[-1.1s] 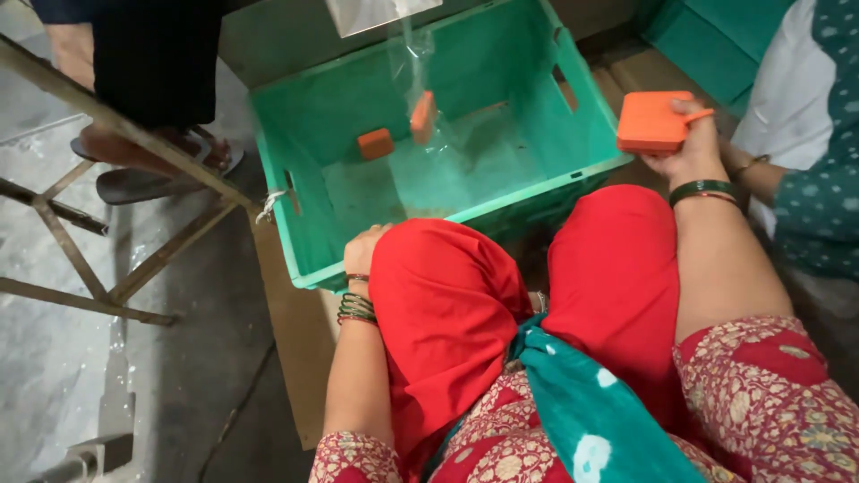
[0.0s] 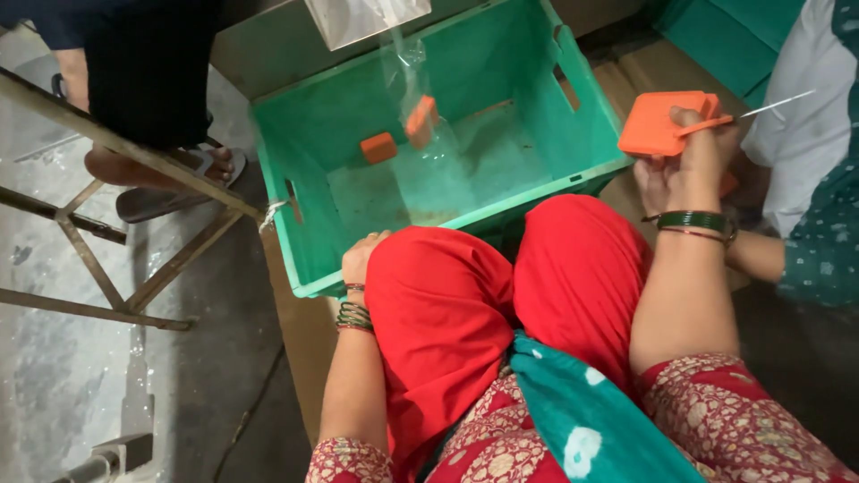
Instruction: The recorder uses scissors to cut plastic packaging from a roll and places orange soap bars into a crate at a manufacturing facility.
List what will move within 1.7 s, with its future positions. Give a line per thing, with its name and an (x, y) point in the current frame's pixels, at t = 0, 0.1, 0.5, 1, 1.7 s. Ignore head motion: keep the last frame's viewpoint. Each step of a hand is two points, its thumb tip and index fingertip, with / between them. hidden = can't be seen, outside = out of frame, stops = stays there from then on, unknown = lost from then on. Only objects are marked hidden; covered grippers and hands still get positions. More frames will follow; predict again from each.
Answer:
orange-handled scissors: (729, 119) (735, 133) (766, 146) (814, 123) (545, 215)
stack of orange soap bars: (663, 123) (675, 131) (708, 139) (729, 99) hidden
right hand: (680, 112)/(692, 104) (693, 122)/(703, 112) (733, 126)/(747, 117) (778, 121)/(814, 107) (534, 236)/(551, 211)

